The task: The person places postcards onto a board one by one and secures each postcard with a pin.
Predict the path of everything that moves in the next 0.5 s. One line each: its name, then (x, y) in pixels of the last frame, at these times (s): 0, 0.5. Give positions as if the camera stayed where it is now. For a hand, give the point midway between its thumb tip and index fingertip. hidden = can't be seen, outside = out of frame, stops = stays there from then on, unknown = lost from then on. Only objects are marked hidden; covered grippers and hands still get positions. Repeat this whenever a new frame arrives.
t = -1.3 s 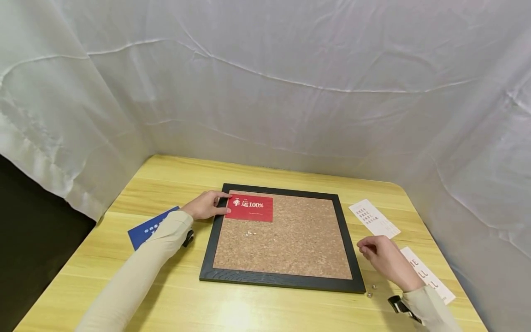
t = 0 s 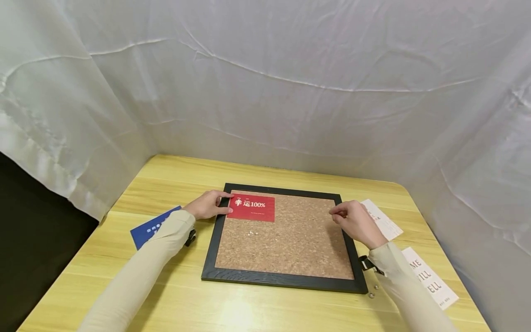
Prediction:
small metal pushpin: (329, 213) (316, 202)
right hand: (332, 214) (320, 204)

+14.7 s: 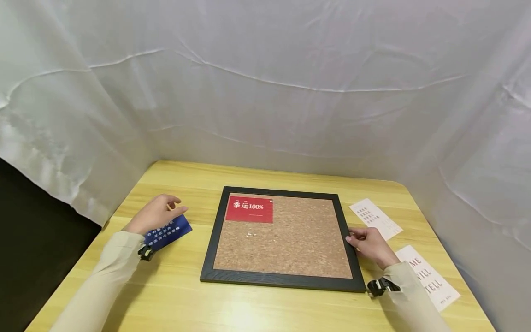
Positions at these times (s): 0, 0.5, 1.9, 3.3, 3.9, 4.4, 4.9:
blue postcard with white text: (163, 233) (163, 233) (163, 235) (153, 226) (154, 220) (167, 211) (181, 210)
left hand: (187, 206) (157, 218) (145, 242) (126, 228) (132, 224) (142, 217) (158, 213)

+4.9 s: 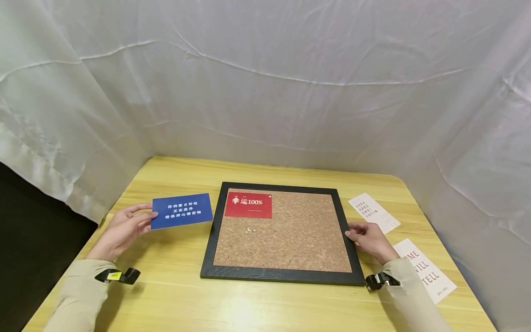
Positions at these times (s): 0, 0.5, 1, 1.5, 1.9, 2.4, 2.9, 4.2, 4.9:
blue postcard with white text: (182, 211) (196, 213) (214, 222) (224, 232) (231, 234) (239, 236) (243, 236) stops
left hand: (156, 210) (173, 212) (193, 218) (204, 226) (210, 228) (217, 227) (222, 227) (225, 231) (227, 231)

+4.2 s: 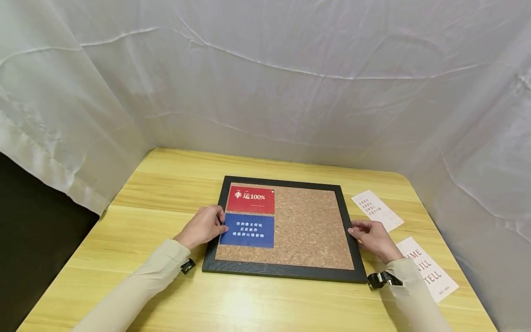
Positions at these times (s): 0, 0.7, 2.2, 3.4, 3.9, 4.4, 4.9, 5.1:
right hand: (352, 227) (352, 226) (352, 227) (374, 258) (377, 272) (377, 276) (378, 274) (379, 271)

